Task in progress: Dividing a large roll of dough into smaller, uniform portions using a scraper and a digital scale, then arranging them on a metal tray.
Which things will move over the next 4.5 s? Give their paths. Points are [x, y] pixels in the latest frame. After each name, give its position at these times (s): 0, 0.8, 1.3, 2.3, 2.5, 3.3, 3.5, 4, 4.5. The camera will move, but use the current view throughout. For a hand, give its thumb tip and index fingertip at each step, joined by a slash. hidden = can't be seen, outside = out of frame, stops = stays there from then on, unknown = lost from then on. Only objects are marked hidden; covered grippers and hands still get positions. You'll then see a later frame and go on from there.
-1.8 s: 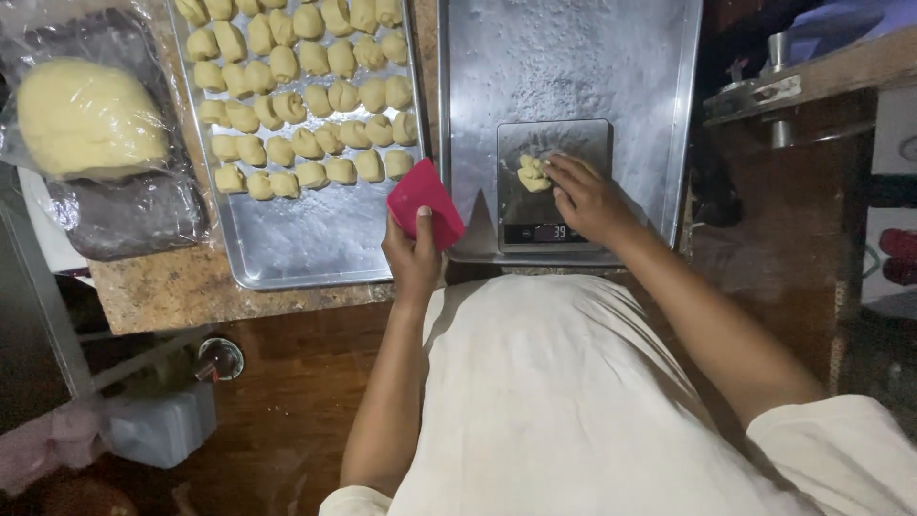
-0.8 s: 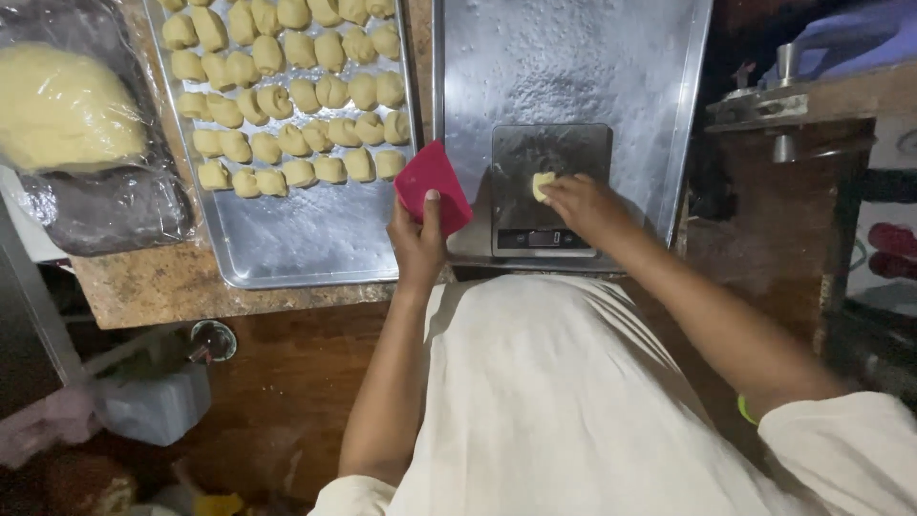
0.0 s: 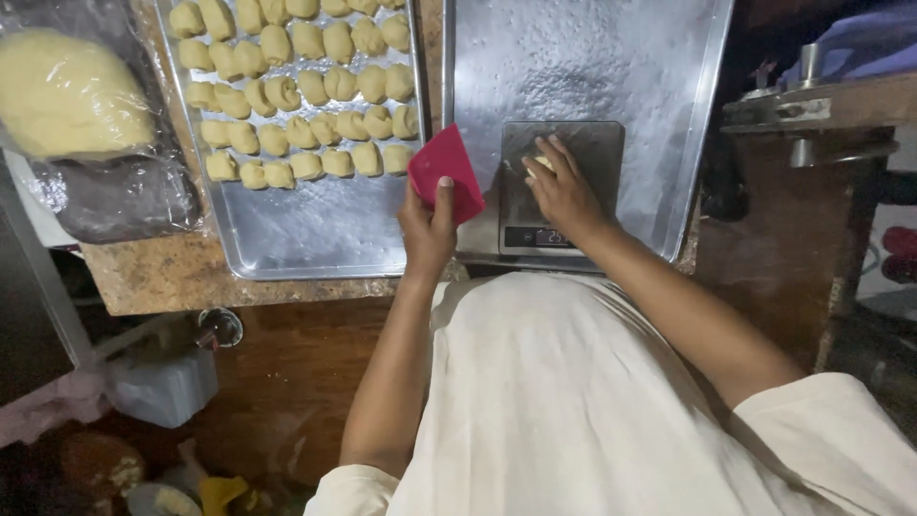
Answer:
pink plastic dough scraper: [446, 175] [337, 270] [265, 257] stops
small lumpy dough portion: [542, 165] [527, 210] [458, 237] [431, 256] [432, 257] [431, 263] [437, 262] stops
left hand: [446, 176]/[442, 166] [363, 253]/[357, 244] [314, 238]/[313, 229] [223, 190]/[216, 169] [234, 204]/[229, 178] [274, 179]/[259, 155] [296, 193]/[288, 174] [329, 195]/[318, 175] [353, 202]/[341, 172]
right hand: [529, 178]/[524, 156] [514, 210]/[502, 196] [441, 229]/[434, 224] [398, 239]/[400, 236] [399, 239]/[402, 236] [400, 244]/[405, 239] [407, 244]/[412, 239] stops

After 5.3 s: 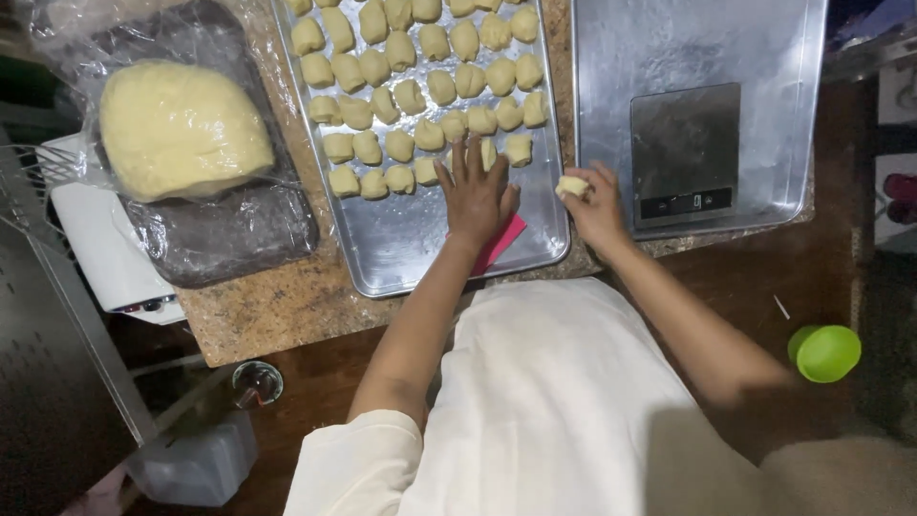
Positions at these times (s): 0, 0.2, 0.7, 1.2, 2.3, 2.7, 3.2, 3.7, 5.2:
pink plastic dough scraper: [502, 241] [502, 241] [502, 241] [489, 217] [601, 113] outside outside [719, 89] outside
small lumpy dough portion: [572, 186] [559, 141] [538, 142] [529, 140] stops
left hand: [514, 187]/[504, 159] [522, 188]/[516, 153] [516, 190]/[503, 157] [488, 219]/[470, 190] [548, 144]/[520, 134] outside outside [655, 136]/[615, 122] outside
right hand: [560, 196]/[569, 171] [548, 148]/[561, 120] [533, 146]/[532, 127] [529, 163]/[529, 130] [664, 76]/[653, 57] outside outside [707, 138]/[700, 120] outside

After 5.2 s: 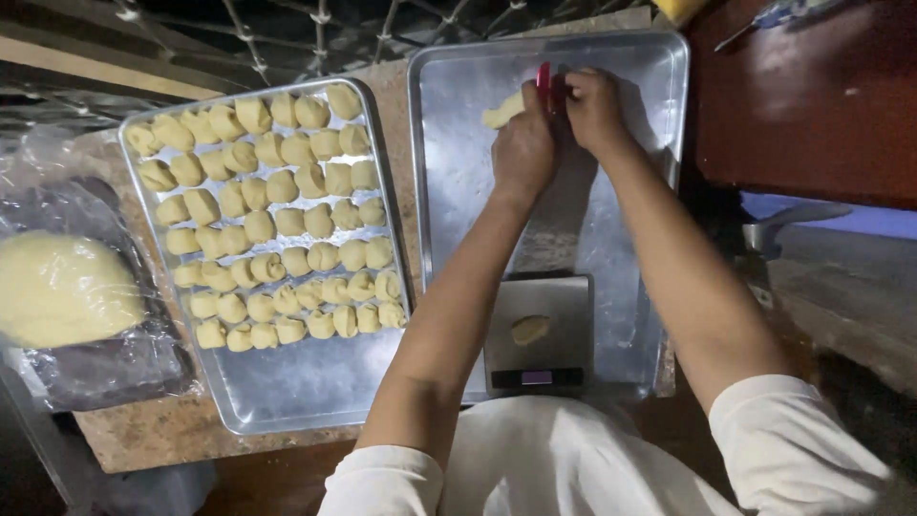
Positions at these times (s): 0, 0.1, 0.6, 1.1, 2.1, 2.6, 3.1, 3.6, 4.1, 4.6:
pink plastic dough scraper: [546, 83] [543, 76] [474, 260] [419, 400] [440, 378] [465, 253] [472, 241] [478, 230] [408, 408] [421, 433]
small bit of dough: hidden hidden [534, 306] [528, 381] hidden hidden hidden hidden hidden hidden
left hand: [549, 118]/[537, 93] [550, 112]/[542, 86] [483, 274]/[453, 244] [421, 415]/[386, 388] [449, 388]/[422, 356] [467, 267]/[462, 248] [524, 197]/[530, 195] [477, 254]/[470, 236] [411, 417]/[401, 396] [423, 445]/[413, 424]
right hand: [564, 94]/[565, 106] [574, 101]/[566, 104] [544, 314]/[536, 271] [537, 384]/[534, 344] [559, 345]/[555, 319] [543, 196]/[542, 177] [548, 194]/[542, 194] [527, 338]/[522, 334] [510, 383]/[514, 369] [557, 356]/[547, 343]

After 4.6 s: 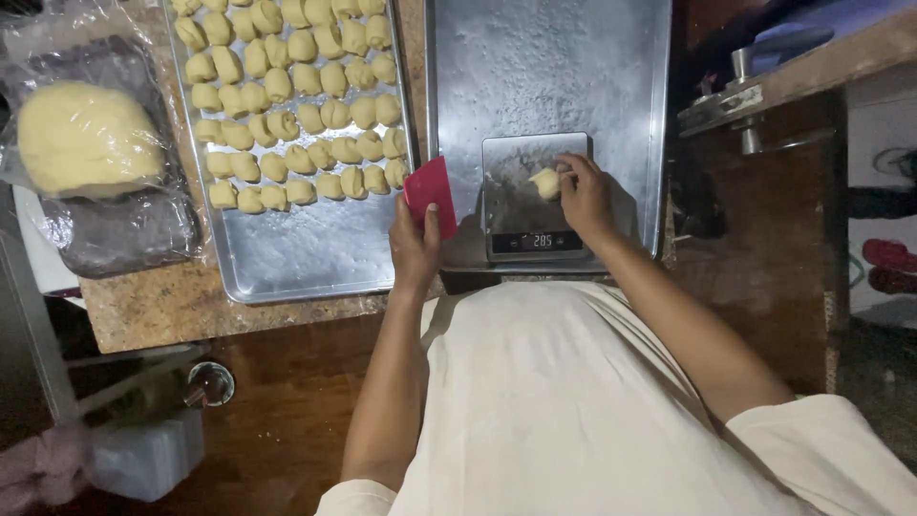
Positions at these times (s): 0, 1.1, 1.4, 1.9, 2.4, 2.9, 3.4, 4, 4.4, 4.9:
pink plastic dough scraper: [431, 196] [263, 270] [191, 314] [233, 363] [205, 349] [219, 357] [214, 356] [215, 340] [211, 339] [209, 297]
small dough portion: [546, 182] [445, 203] [294, 250] [232, 245] [220, 244] [223, 234] stops
left hand: [433, 206]/[424, 190] [262, 274]/[258, 266] [196, 311]/[180, 310] [235, 362]/[219, 368] [211, 347]/[192, 351] [222, 356]/[208, 358] [217, 353]/[201, 355] [221, 338]/[203, 339] [205, 344]/[196, 341] [206, 302]/[196, 292]
right hand: [565, 175]/[555, 158] [423, 223]/[429, 192] [268, 268]/[260, 229] [199, 243]/[202, 235] [195, 267]/[191, 229] [200, 232]/[201, 226] [206, 244]/[213, 230] [143, 237]/[133, 210] [128, 141]/[107, 156] outside

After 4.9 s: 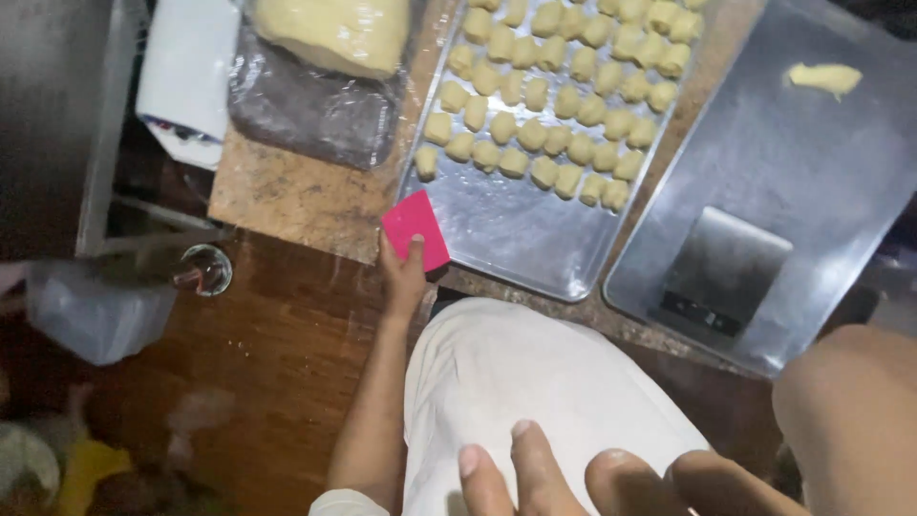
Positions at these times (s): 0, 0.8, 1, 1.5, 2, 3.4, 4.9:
pink plastic dough scraper: [414, 231] [811, 93] [892, 51] [885, 59] [742, 219] [815, 258] [798, 257]
long roll of dough: [824, 77] [850, 69] [852, 69] [838, 69] [838, 69] hidden hidden
oblong dough portion: hidden hidden hidden [862, 84] [756, 258] [754, 250] [754, 250]
left hand: [417, 237]/[396, 218] [801, 113]/[796, 93] [871, 97]/[883, 52] [877, 84]/[870, 60] [753, 229]/[731, 201] [783, 273]/[799, 258] [807, 268]/[792, 249]
right hand: outside/[469, 442] [861, 109]/[868, 84] [852, 105]/[871, 56] [878, 90]/[892, 59] [774, 277]/[766, 258] [788, 268]/[788, 278] [821, 249]/[802, 229]

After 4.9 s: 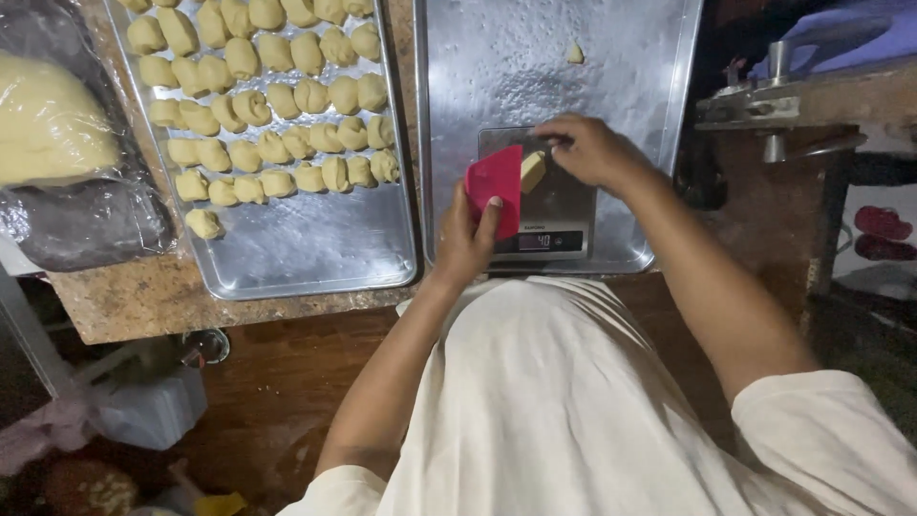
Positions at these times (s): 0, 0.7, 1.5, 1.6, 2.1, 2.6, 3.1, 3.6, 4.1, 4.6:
pink plastic dough scraper: [494, 191] [424, 195] [405, 231] [404, 231] [403, 225] [405, 219] [396, 236] [330, 258] [237, 277] [172, 305]
oblong dough portion: [532, 171] [523, 191] [524, 173] [528, 172] [526, 169] [519, 160] [510, 159] [500, 171] [479, 163] [229, 241]
left hand: [501, 201]/[492, 182] [433, 201]/[403, 178] [415, 241]/[390, 215] [411, 239]/[388, 215] [410, 231]/[387, 207] [412, 225]/[386, 200] [400, 242]/[381, 222] [331, 264]/[319, 249] [238, 280]/[219, 270] [170, 308]/[149, 311]
right hand: [559, 150]/[538, 134] [526, 202]/[523, 165] [532, 171]/[529, 153] [532, 162]/[534, 149] [527, 192]/[526, 165] [527, 150]/[522, 141] [525, 172]/[514, 150] [507, 163]/[507, 159] [464, 172]/[459, 150] [212, 263]/[192, 236]

